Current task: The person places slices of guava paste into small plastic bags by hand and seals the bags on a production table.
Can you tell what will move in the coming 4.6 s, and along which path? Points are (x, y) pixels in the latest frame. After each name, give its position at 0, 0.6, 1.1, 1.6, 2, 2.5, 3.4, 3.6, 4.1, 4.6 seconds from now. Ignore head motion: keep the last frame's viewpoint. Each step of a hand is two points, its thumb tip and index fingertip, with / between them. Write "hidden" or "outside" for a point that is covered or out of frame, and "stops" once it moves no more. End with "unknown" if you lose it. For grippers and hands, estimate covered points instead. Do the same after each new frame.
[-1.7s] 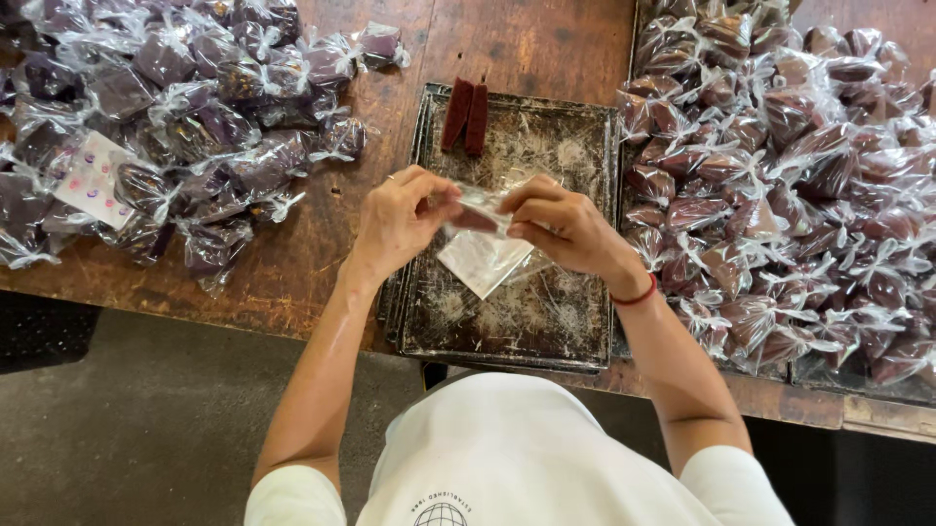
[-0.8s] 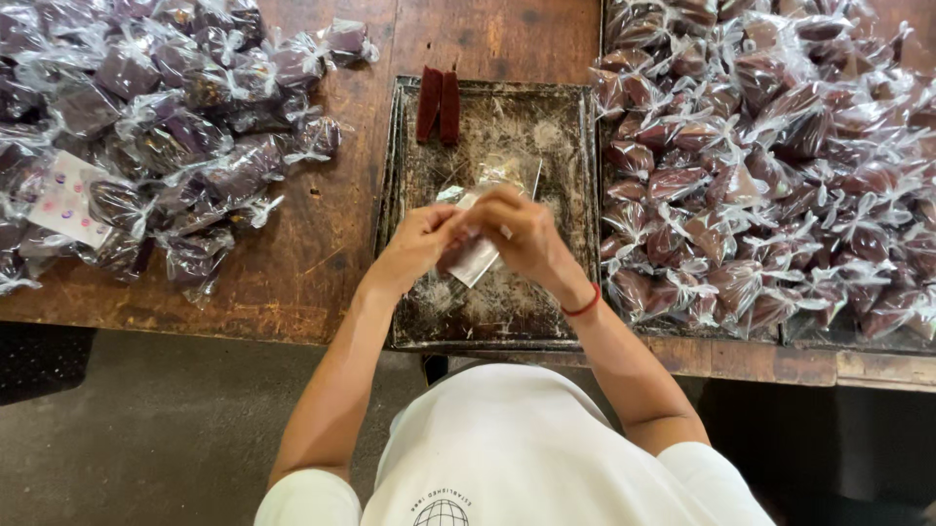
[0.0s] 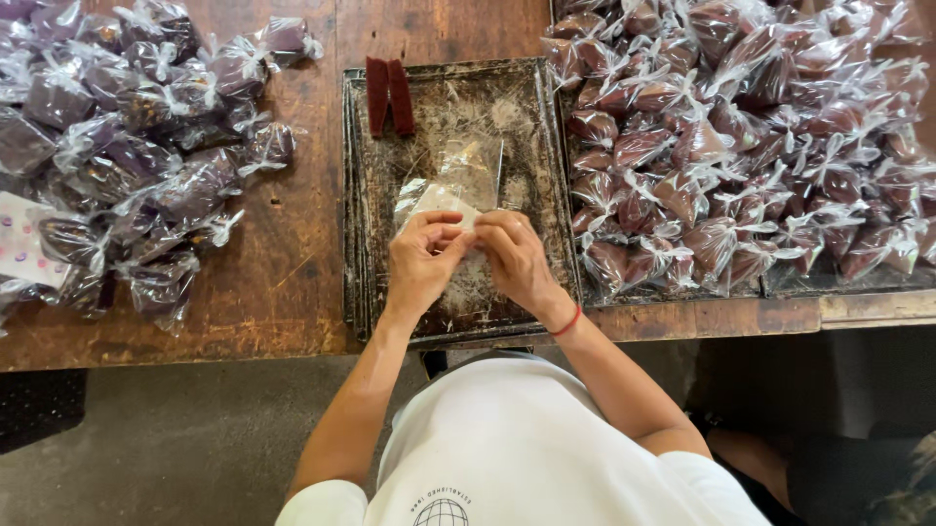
guava paste slice: (401, 98) (401, 98) (401, 98) (401, 98) (401, 98) (401, 98) (401, 98) (395, 104) (370, 220) (403, 224)
small clear plastic bag: hidden (462, 172) (502, 172) (410, 204) (381, 204) (399, 216) (385, 239) (365, 247) (391, 248) (409, 213)
left hand: (464, 234)/(465, 230) (451, 167)/(446, 162) (474, 175)/(475, 165) (404, 207)/(404, 218) (377, 218)/(380, 218) (375, 226)/(357, 208) (364, 262)/(370, 240) (344, 266)/(344, 239) (379, 234)/(372, 196) (390, 233)/(391, 198)
right hand: (482, 242)/(478, 229) (641, 174)/(639, 162) (510, 161)/(513, 128) (412, 225)/(420, 209) (402, 220)/(407, 217) (430, 192)/(431, 193) (384, 116)/(384, 84) (387, 91)/(382, 63) (417, 225)/(402, 213) (441, 244)/(440, 235)

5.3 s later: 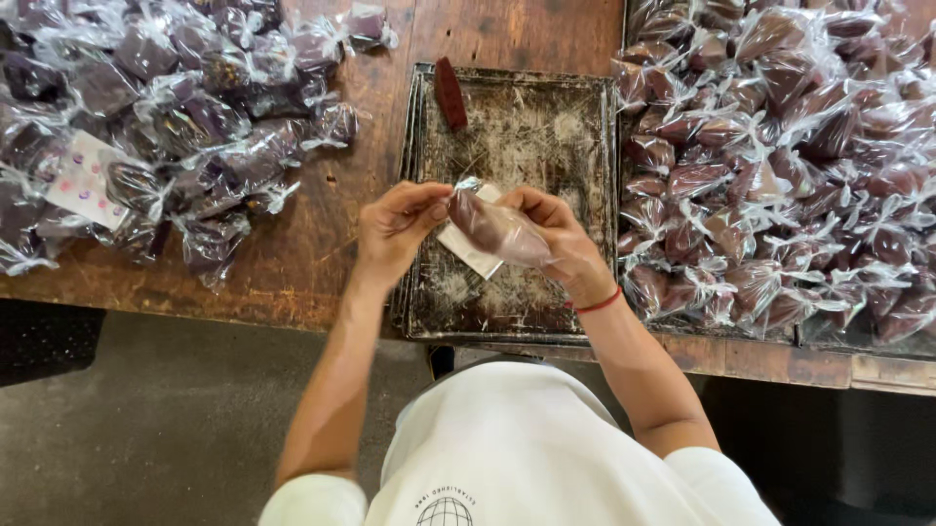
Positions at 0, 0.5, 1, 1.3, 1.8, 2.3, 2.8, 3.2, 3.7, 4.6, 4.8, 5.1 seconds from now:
guava paste slice: (480, 224) (467, 236) (479, 245) (479, 240) (593, 214) hidden hidden hidden hidden hidden hidden hidden
guava paste slice: (449, 94) (449, 94) (449, 94) (449, 94) (449, 94) (449, 94) (449, 94) (449, 94) (449, 94) (449, 94) (423, 101) (407, 94)
small clear plastic bag: (497, 228) (467, 229) (483, 242) (480, 231) (589, 213) hidden hidden hidden hidden hidden hidden hidden
small clear plastic bag: hidden hidden hidden hidden (539, 228) (548, 227) (580, 198) (600, 204) (609, 223) (430, 199) (381, 218) (383, 195)
left hand: (437, 206)/(440, 188) (468, 203)/(473, 214) (478, 222)/(471, 215) (472, 223)/(477, 230) (523, 223)/(517, 207) (539, 215)/(533, 198) (583, 215)/(576, 197) (539, 208)/(539, 194) (549, 207)/(551, 206) (402, 234)/(416, 217) (365, 251)/(365, 229) (365, 203)/(358, 178)
right hand: (521, 226)/(507, 203) (481, 224)/(482, 222) (489, 214)/(482, 215) (481, 231)/(482, 222) (623, 195)/(616, 200) (605, 214)/(604, 206) (588, 219)/(581, 216) (666, 211)/(657, 211) (680, 219)/(675, 223) (448, 134)/(452, 119) (415, 85)/(408, 46) (426, 92)/(424, 70)

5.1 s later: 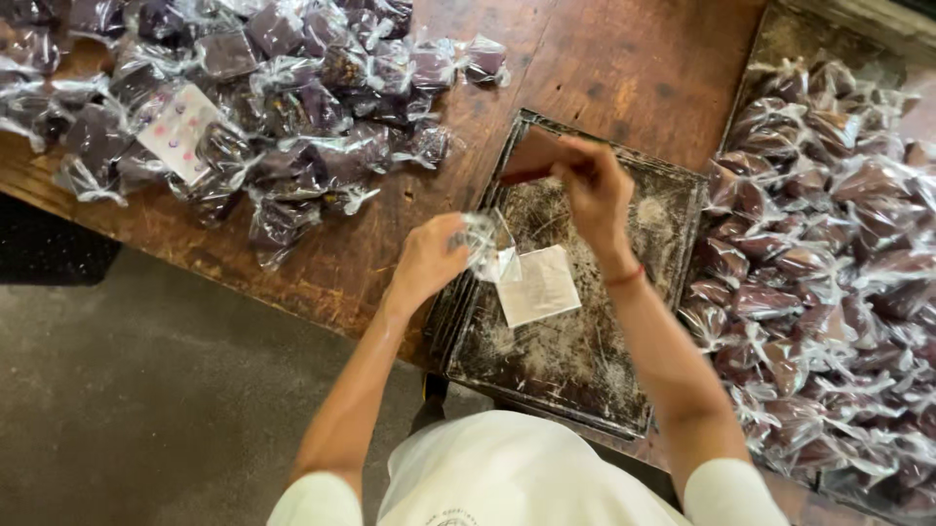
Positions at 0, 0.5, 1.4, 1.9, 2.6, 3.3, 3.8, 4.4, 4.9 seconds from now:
guava paste slice: (535, 156) (537, 234) (630, 246) (627, 301) (624, 356) hidden hidden hidden hidden
small clear plastic bag: (486, 245) (535, 241) (635, 272) (558, 339) (642, 359) hidden hidden hidden hidden
stack of clear plastic bags: (537, 285) (537, 285) (537, 285) (537, 285) (537, 285) (523, 278) (514, 286) (534, 295) (529, 301)
flat metal tray: hidden hidden hidden hidden hidden (835, 356) (835, 356) (835, 356) (855, 360)
pile of bagged guava slices: (790, 321) (790, 321) (790, 321) (790, 321) (790, 321) (790, 321) (790, 321) (790, 321) (819, 328)
left hand: (465, 247)/(465, 220) (521, 245)/(541, 197) (574, 322)/(574, 310) (559, 314)/(563, 318) (636, 355)/(636, 352) (522, 283)/(519, 230) (518, 283)/(503, 250) (529, 290)/(524, 270) (529, 286)/(518, 274)
right hand: (560, 165)/(567, 146) (550, 259)/(552, 237) (668, 346)/(659, 336) (572, 344)/(577, 337) (643, 362)/(647, 347) (907, 424)/(914, 412) (700, 437)/(684, 430) (702, 433)/(688, 425) (753, 424)/(747, 428)

